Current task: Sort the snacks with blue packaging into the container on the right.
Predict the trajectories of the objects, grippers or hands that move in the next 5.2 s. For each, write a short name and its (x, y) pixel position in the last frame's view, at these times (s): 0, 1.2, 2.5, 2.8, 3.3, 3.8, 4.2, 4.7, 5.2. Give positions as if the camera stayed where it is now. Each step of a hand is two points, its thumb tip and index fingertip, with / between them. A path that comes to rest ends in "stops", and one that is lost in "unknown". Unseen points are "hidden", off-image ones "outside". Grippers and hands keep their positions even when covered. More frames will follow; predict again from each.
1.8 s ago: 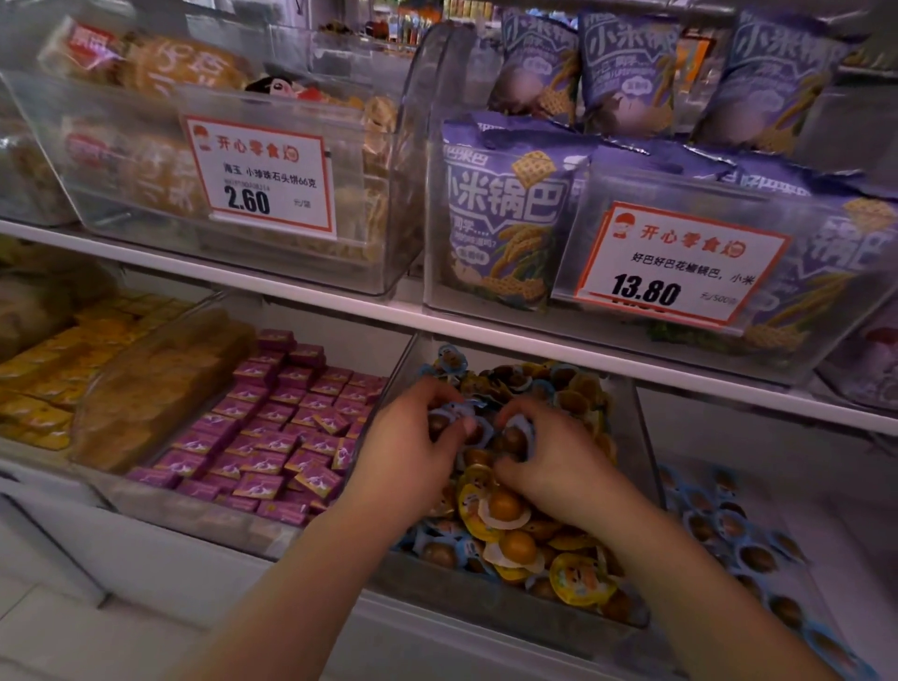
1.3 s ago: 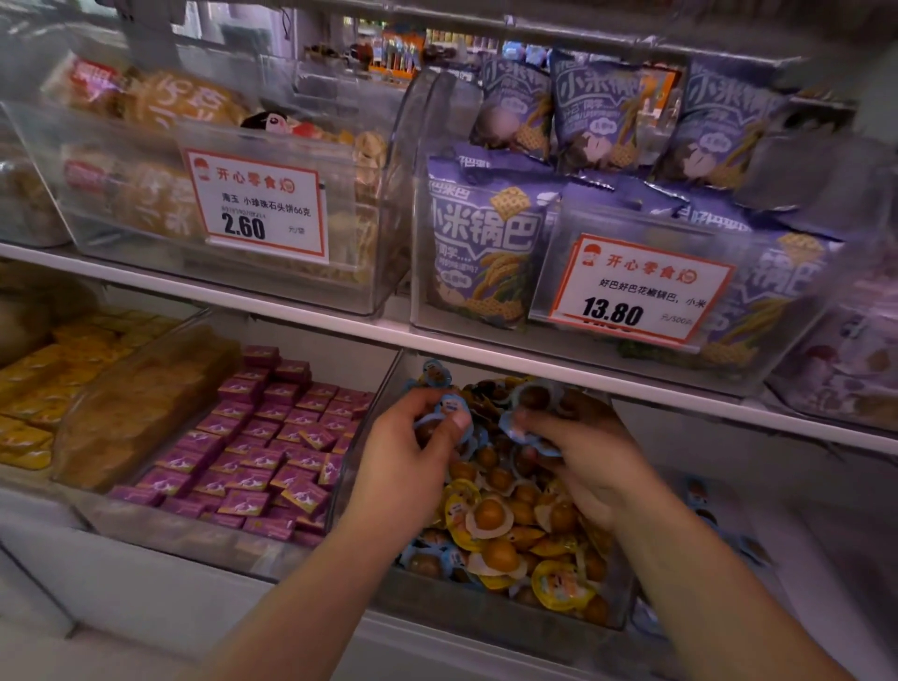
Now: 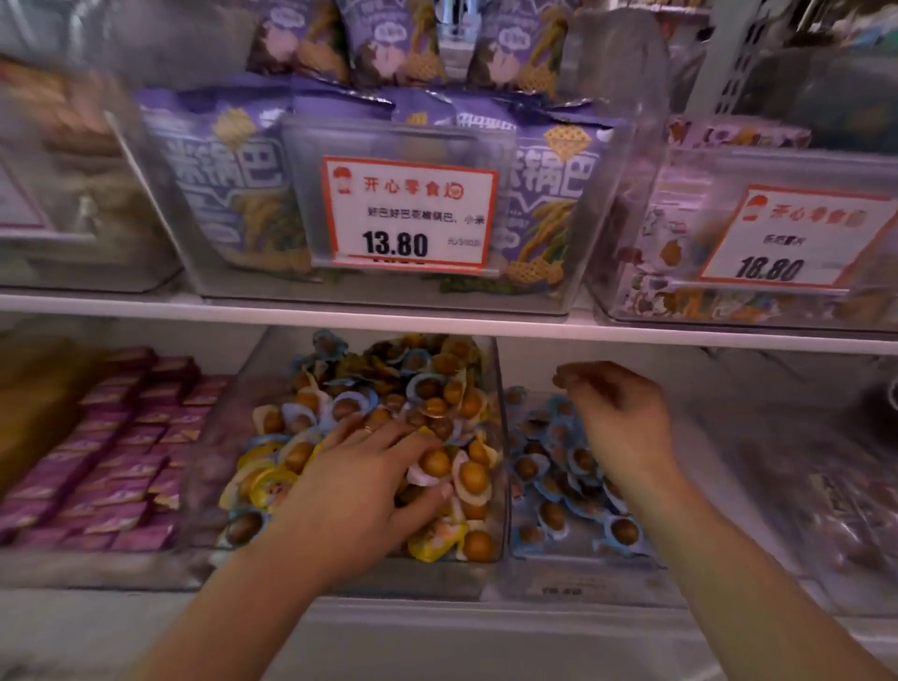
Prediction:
blue-wrapped egg snack: hidden hidden hidden hidden (403, 433) (396, 424) (400, 411) (565, 430) hidden
left hand: (448, 485)/(444, 446) (358, 452)/(369, 428) (371, 471)/(383, 477) (366, 466)/(369, 479) (364, 441)/(362, 382) (361, 432)/(378, 396) (369, 411)/(369, 371) (385, 430)/(409, 397) (273, 409)/(312, 396)
right hand: (571, 380)/(558, 374) (409, 432)/(386, 412) (401, 430)/(399, 401) (376, 461)/(376, 412) (367, 461)/(382, 432) (372, 449)/(370, 414) (391, 409)/(392, 401) (586, 446)/(569, 418) (421, 413)/(399, 386)

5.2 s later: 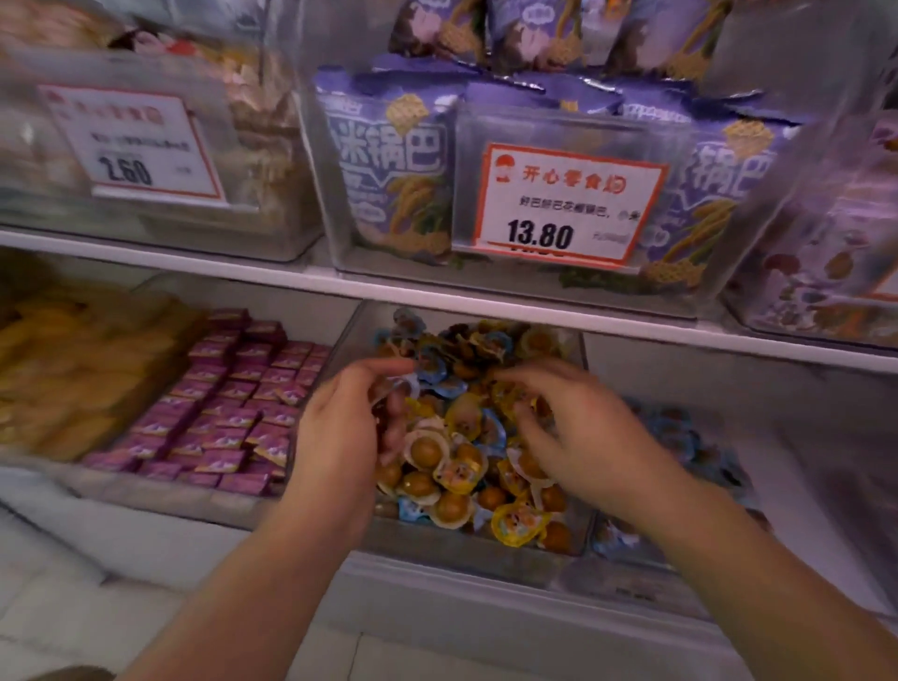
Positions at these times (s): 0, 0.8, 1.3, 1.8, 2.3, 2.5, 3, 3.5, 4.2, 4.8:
bunch of blue-wrapped egg snacks: hidden (424, 373) (498, 396) (627, 437) hidden hidden hidden hidden hidden hidden
left hand: (374, 381)/(412, 373) (338, 389)/(360, 382) (375, 365)/(380, 340) (457, 432)/(466, 388) (380, 421)/(397, 389) (347, 410)/(357, 364) (335, 402)/(347, 340) (333, 390)/(351, 342) (395, 367)/(444, 372) (373, 374)/(393, 375)
right hand: (512, 401)/(490, 372) (417, 393)/(415, 358) (470, 358)/(449, 371) (614, 401)/(601, 408) (642, 378)/(621, 372) (473, 356)/(472, 328) (370, 347)/(385, 326) (411, 329)/(413, 328) (378, 402)/(365, 381) (429, 381)/(431, 355)

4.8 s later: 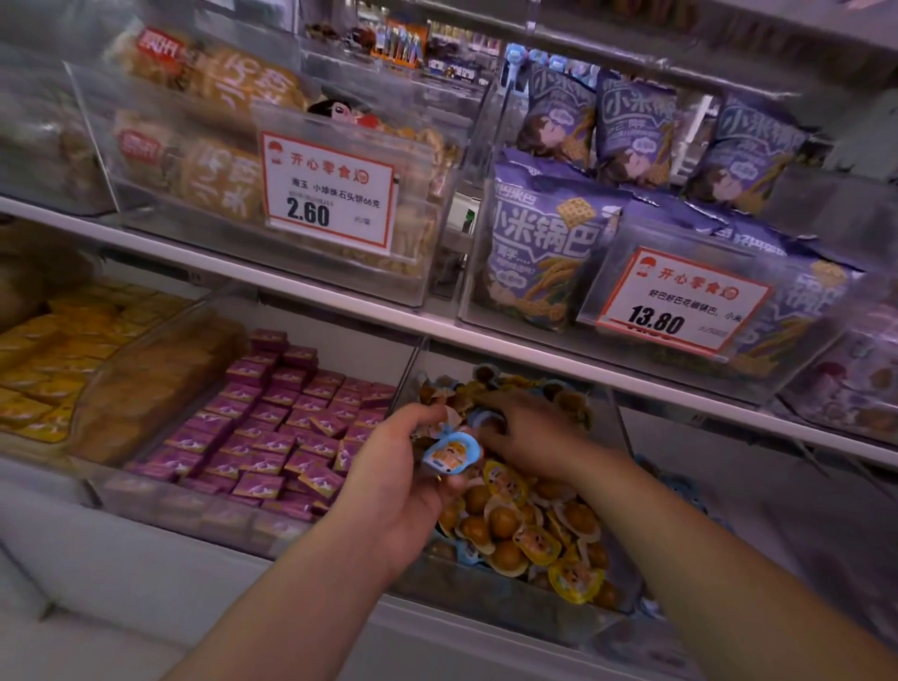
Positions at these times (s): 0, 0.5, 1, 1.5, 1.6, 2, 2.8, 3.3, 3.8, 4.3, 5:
bunch of blue-wrapped egg snacks: (452, 452) (452, 456) (491, 438) (547, 461) (561, 462) (709, 498) hidden hidden hidden hidden hidden
bunch of blue-wrapped egg snacks: hidden hidden hidden hidden hidden hidden hidden (409, 482) (416, 478) (427, 467) (478, 432)
left hand: (452, 416)/(462, 419) (456, 417)/(463, 416) (488, 418)/(480, 396) (575, 480)/(545, 383) (600, 504)/(554, 388) (554, 491)/(561, 455) (378, 433)/(409, 401) (373, 427)/(397, 398) (407, 493)/(401, 435) (418, 450)/(401, 456) (424, 457)/(445, 442)
right hand: (472, 427)/(471, 402) (473, 413)/(480, 399) (511, 429)/(499, 423) (551, 403)/(519, 403) (562, 419)/(541, 418) (723, 452)/(705, 465) (388, 509)/(385, 452) (480, 422)/(484, 380) (418, 486)/(413, 429) (436, 449)/(411, 407) (471, 426)/(473, 413)

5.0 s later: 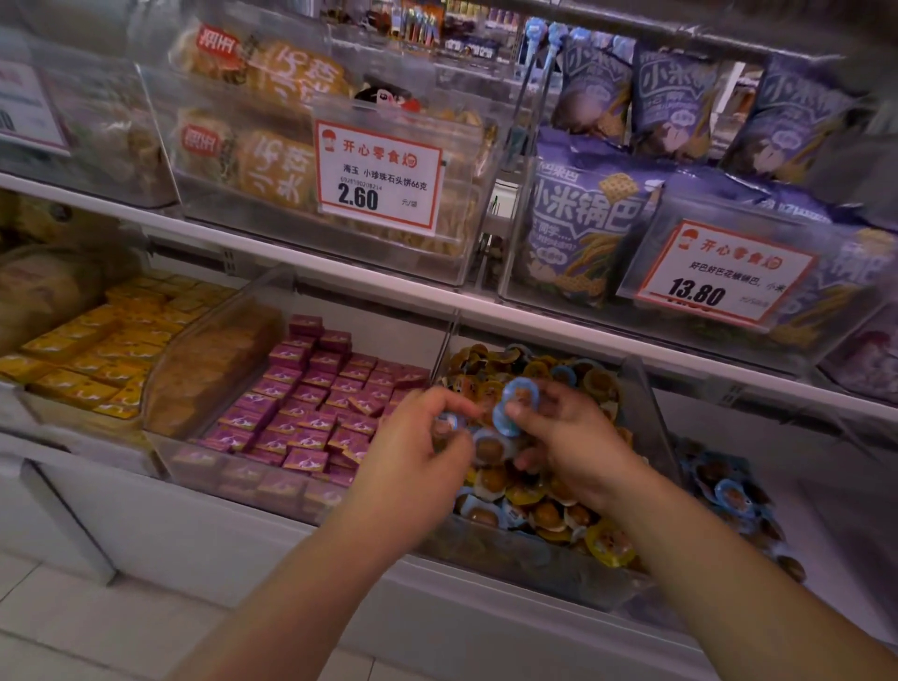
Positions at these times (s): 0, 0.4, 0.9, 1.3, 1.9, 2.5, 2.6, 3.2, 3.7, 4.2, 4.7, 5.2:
bunch of blue-wrapped egg snacks: (515, 406) (595, 434) (626, 446) (642, 438) (770, 466) outside outside hidden hidden hidden hidden hidden
blue-wrapped egg snack: (446, 425) (491, 440) (485, 436) (500, 419) hidden hidden hidden hidden hidden hidden hidden hidden
blue-wrapped egg snack: hidden hidden hidden hidden hidden hidden hidden (501, 516) (501, 516) (509, 509) (491, 463) (525, 441)
bunch of blue-wrapped egg snacks: hidden hidden hidden hidden hidden hidden hidden hidden (536, 522) (540, 512) (524, 516) (540, 484)
left hand: (464, 430)/(484, 416) (500, 455)/(490, 423) (486, 440)/(483, 419) (501, 410)/(505, 403) (696, 466)/(672, 382) (593, 451)/(606, 444) (564, 427)/(572, 427) (484, 573)/(464, 478) (539, 545)/(482, 489) (519, 515)/(489, 497) (499, 464)/(464, 474) (532, 435)/(513, 452)
right hand: (505, 403)/(506, 390) (575, 426)/(566, 418) (576, 451)/(585, 433) (591, 432)/(589, 420) (670, 407)/(628, 402) (792, 478)/(784, 489) (791, 456)/(771, 451) (486, 558)/(468, 464) (533, 541)/(512, 520) (513, 525)/(502, 521) (505, 554)/(485, 507) (527, 481)/(513, 444)

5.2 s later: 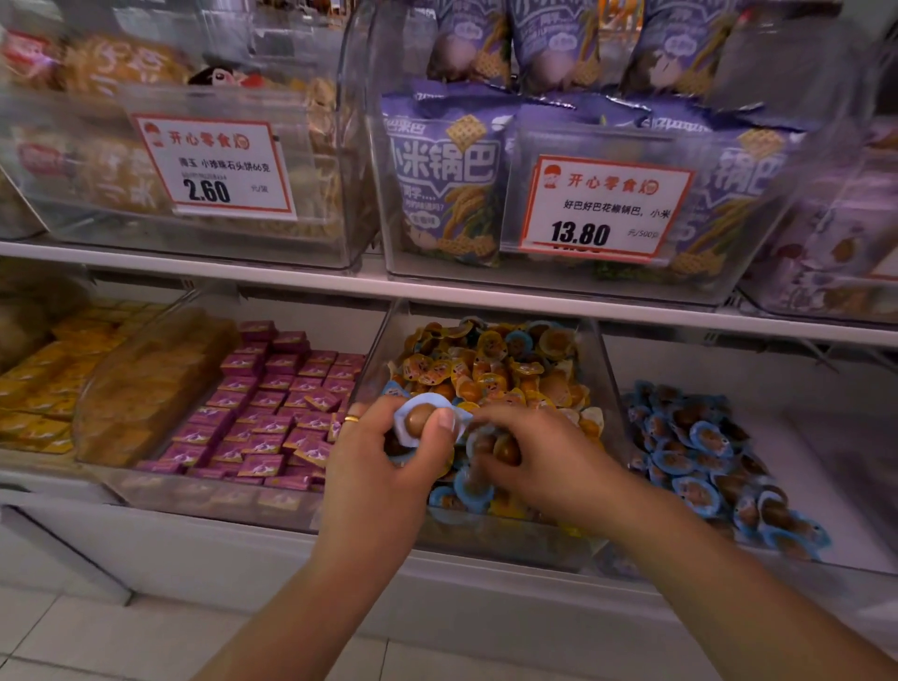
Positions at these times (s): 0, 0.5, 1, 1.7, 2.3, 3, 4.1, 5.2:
blue-wrapped egg snack: (424, 420) (466, 383) (571, 408) hidden hidden hidden hidden hidden
bunch of blue-wrapped egg snacks: (484, 456) (505, 406) (551, 433) hidden hidden hidden hidden hidden
blue-wrapped egg snack: hidden hidden hidden hidden hidden hidden (523, 445) (405, 404)
left hand: (443, 412)/(436, 431) (478, 370)/(484, 385) (579, 436)/(528, 330) (565, 508)/(547, 479) (450, 451)/(452, 437) (472, 479)/(484, 466) (478, 495)/(469, 495) (390, 383)/(419, 382)
right hand: (470, 456)/(453, 420) (516, 373)/(489, 379) (521, 385)/(507, 373) (659, 348)/(632, 365) (511, 492)/(476, 475) (540, 493)/(549, 487) (505, 457)/(513, 433) (431, 468)/(414, 406)

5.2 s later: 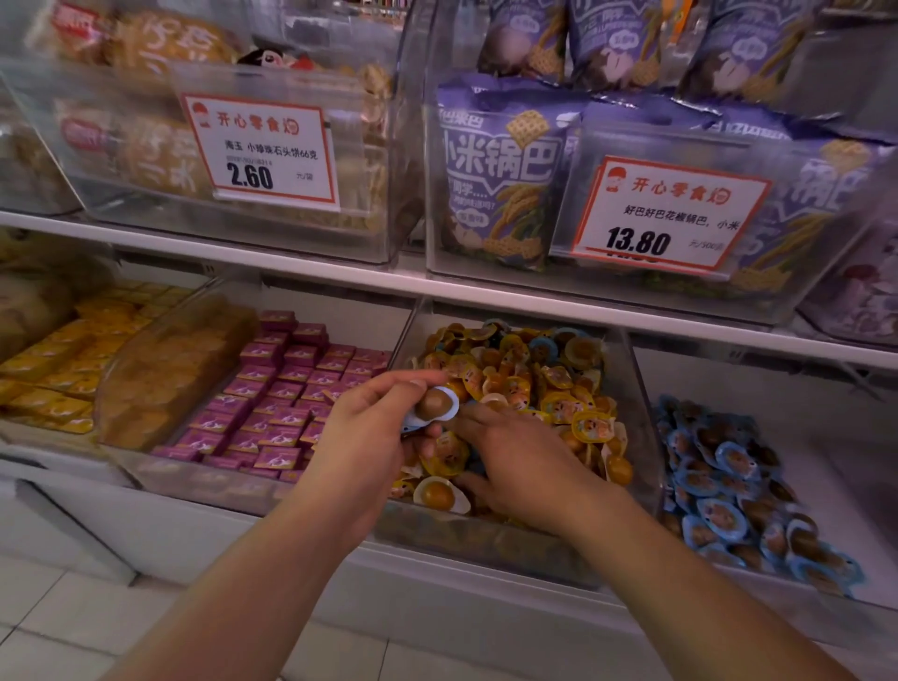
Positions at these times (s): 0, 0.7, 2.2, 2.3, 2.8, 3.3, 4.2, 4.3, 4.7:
blue-wrapped egg snack: (432, 406) (550, 410) hidden hidden hidden hidden hidden hidden hidden
blue-wrapped egg snack: hidden hidden hidden hidden (429, 373) hidden hidden hidden (485, 449)
blue-wrapped egg snack: hidden hidden hidden hidden hidden hidden (475, 429) (474, 406) (518, 382)
left hand: (417, 382)/(448, 384) (572, 415)/(580, 347) (497, 483)/(489, 433) (491, 483)/(491, 446) (431, 390)/(444, 359) (460, 439)/(455, 413) (465, 404)/(461, 406) (459, 385)/(455, 394) (493, 365)/(500, 379)
right hand: (451, 472)/(436, 407) (555, 380)/(518, 388) (485, 494)/(481, 441) (483, 490)/(483, 451) (510, 428)/(501, 391) (503, 428)/(486, 382) (473, 432)/(466, 417) (484, 408)/(478, 399) (538, 387)/(535, 382)

